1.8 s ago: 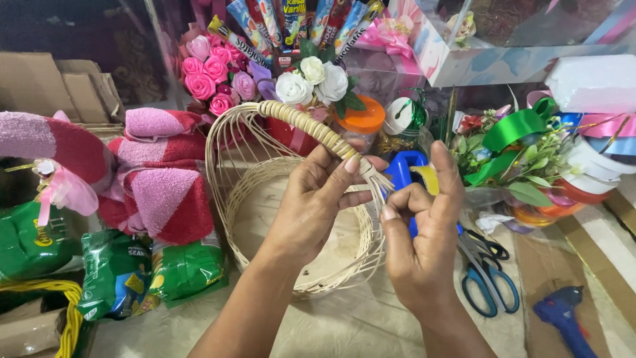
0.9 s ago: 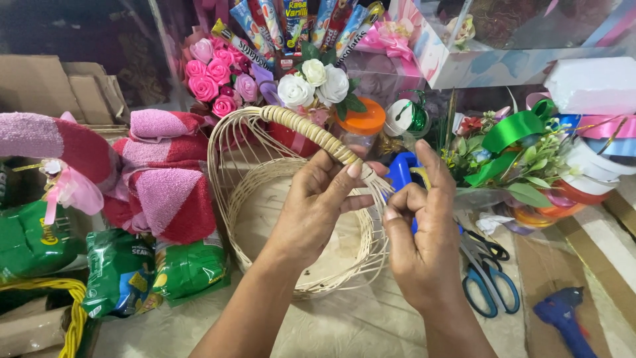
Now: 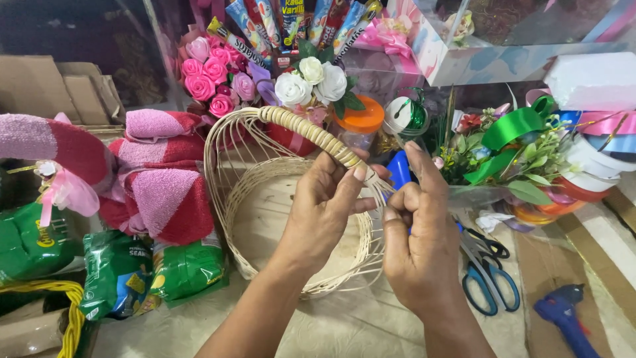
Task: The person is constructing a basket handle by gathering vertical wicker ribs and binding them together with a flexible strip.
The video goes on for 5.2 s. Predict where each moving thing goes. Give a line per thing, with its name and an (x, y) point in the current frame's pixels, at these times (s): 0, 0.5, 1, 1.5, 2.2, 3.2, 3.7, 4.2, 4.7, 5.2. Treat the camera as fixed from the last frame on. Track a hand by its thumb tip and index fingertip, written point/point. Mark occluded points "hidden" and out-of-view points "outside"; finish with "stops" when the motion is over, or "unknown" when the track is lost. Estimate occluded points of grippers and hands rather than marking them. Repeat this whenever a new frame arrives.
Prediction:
left hand: (364, 167)/(367, 157) (377, 189)/(362, 160) (376, 186)/(359, 154) (374, 186)/(360, 158) (371, 176)/(352, 149) (371, 178)/(353, 150) (370, 177)/(352, 150) (370, 180)/(353, 150) (370, 182)/(354, 155) (370, 177)/(355, 150)
right hand: (397, 209)/(412, 151) (392, 209)/(403, 152) (387, 206)/(400, 153) (387, 203)/(396, 163) (382, 196)/(409, 157) (385, 204)/(396, 158) (384, 200)/(401, 159) (385, 201)/(396, 169) (385, 201)/(398, 166) (379, 199)/(429, 155)

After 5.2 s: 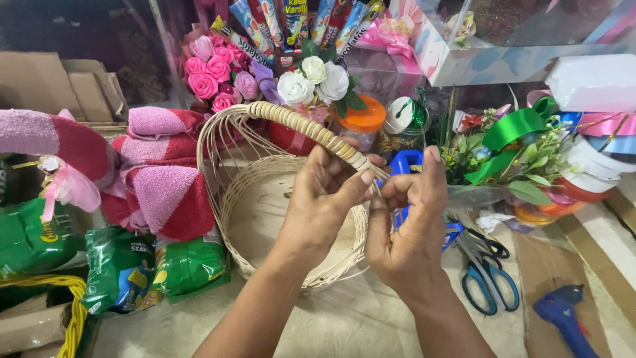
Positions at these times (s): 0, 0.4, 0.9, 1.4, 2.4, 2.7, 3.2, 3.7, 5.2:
cream wicker basket with arched handle: (290, 201) (294, 201) (299, 205) (300, 208) (299, 206) (299, 206) (300, 208) (299, 203) (317, 221)
short thin wicker strip: hidden hidden hidden hidden hidden hidden (247, 284) (252, 295) (304, 218)
left hand: (371, 174)/(356, 147) (375, 176)/(363, 134) (379, 181)/(362, 131) (361, 200)/(356, 174) (237, 328)/(232, 310) (215, 333)/(222, 308) (238, 297)/(255, 292) (246, 293)/(257, 284) (283, 240)/(293, 233)
right hand: (380, 197)/(430, 153) (399, 203)/(474, 145) (425, 191)/(493, 125) (455, 201)/(545, 135) (462, 244)/(504, 191) (416, 213)/(417, 183) (404, 211)/(394, 185) (410, 200)/(384, 176) (369, 223)/(405, 148)

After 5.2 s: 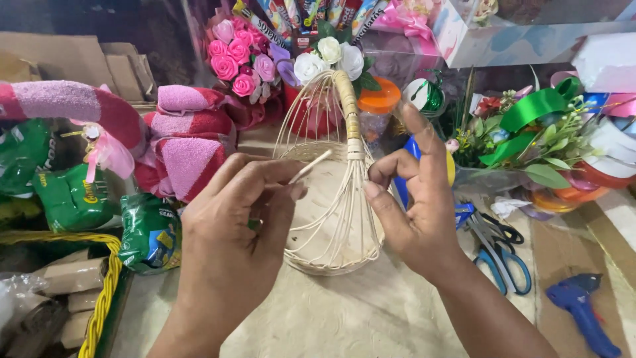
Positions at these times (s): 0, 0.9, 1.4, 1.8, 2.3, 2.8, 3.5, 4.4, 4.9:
short thin wicker strip: (310, 167) (314, 199) (311, 238) (321, 280) (318, 278) (308, 258) (341, 294) (259, 251) (337, 241)
left hand: (291, 186)/(300, 180) (306, 218)/(312, 210) (302, 260)/(308, 245) (317, 292)/(319, 299) (312, 293)/(318, 287) (316, 274)/(318, 265) (348, 303)/(344, 257) (347, 229)/(301, 236) (341, 249)/(343, 243)
right hand: (372, 182)/(408, 110) (378, 179)/(406, 108) (393, 187)/(422, 115) (407, 252)/(412, 199) (383, 286)/(406, 246) (358, 301)/(375, 277) (368, 306)/(399, 279) (361, 304)/(387, 277) (364, 304)/(393, 281)

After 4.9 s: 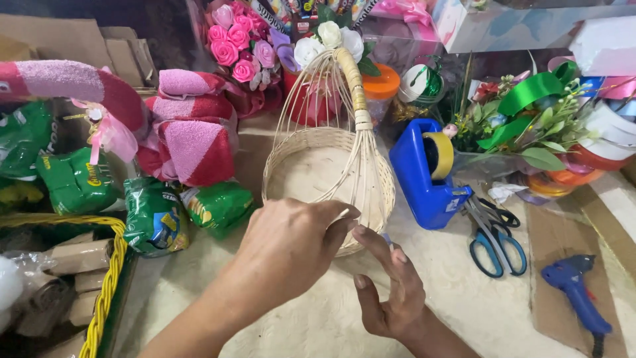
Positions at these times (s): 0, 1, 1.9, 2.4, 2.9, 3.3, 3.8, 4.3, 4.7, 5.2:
short thin wicker strip: (340, 216) (340, 227) (348, 226) (354, 222) (356, 231) (354, 228) (348, 227) (352, 232) (344, 225) (353, 234)
left hand: (344, 223)/(346, 218) (341, 238)/(349, 228) (349, 233)/(347, 224) (352, 228)/(347, 224) (352, 253)/(348, 236) (349, 237)/(341, 242) (350, 235)/(331, 241) (351, 238)/(334, 245) (346, 233)/(327, 240) (348, 240)/(335, 247)
right hand: (367, 276)/(396, 249) (373, 275)/(365, 246) (369, 266)/(369, 229) (368, 265)/(370, 224) (367, 267)/(369, 228) (366, 268)/(369, 230) (362, 264)/(372, 225) (374, 265)/(376, 234) (387, 275)/(391, 253) (366, 269)/(370, 235)

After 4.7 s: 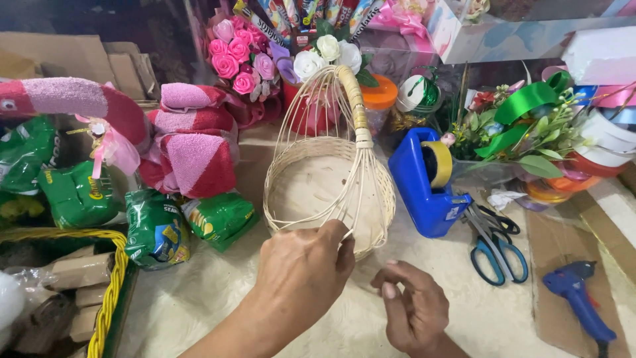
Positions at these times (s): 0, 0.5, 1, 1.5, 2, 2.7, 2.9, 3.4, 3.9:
short thin wicker strip: (347, 235) (356, 244) (363, 247) (359, 240) (346, 238) (346, 227) (349, 233) (354, 234) (349, 235)
left hand: (348, 242)/(330, 249) (351, 250)/(338, 256) (336, 260)/(346, 248) (358, 250)/(351, 242) (353, 252)/(369, 242) (354, 240)/(358, 228) (362, 240)/(361, 224) (361, 243)/(348, 239) (352, 244)/(347, 236)
right hand: (390, 285)/(394, 263) (369, 278)/(372, 245) (365, 261)/(369, 246) (370, 257)/(368, 254) (372, 257)/(371, 252) (380, 266)/(375, 250) (378, 267)/(372, 251) (377, 263)/(376, 231) (380, 265)/(377, 252)

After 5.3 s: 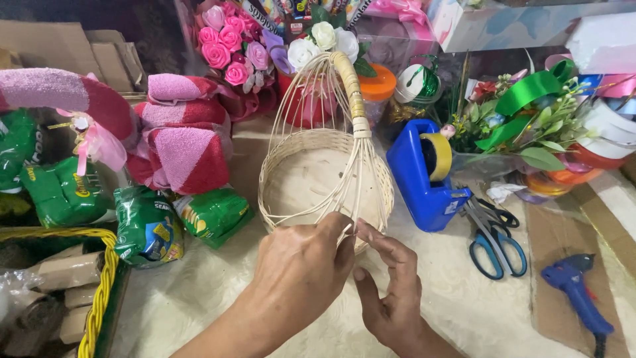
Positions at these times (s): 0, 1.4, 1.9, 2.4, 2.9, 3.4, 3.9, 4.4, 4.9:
cream wicker basket with arched handle: (326, 166) (327, 166) (326, 166) (326, 165) (316, 150) (313, 146) stops
short thin wicker strip: (346, 230) (353, 241) (353, 237) (355, 236) (340, 208) (321, 203) (327, 210) stops
left hand: (349, 238)/(333, 240) (353, 246)/(366, 224) (358, 241)/(343, 245) (359, 247)/(339, 246) (342, 221)/(329, 215) (327, 216)/(310, 227) (327, 222)/(312, 223) (325, 224)/(322, 223) (331, 223)/(317, 220)
right hand: (362, 269)/(373, 240) (373, 249)/(363, 241) (372, 248)/(365, 240) (370, 245)/(366, 237) (356, 215)/(352, 207) (346, 217)/(344, 211) (349, 217)/(345, 216) (347, 227)/(334, 208) (348, 215)/(337, 210)

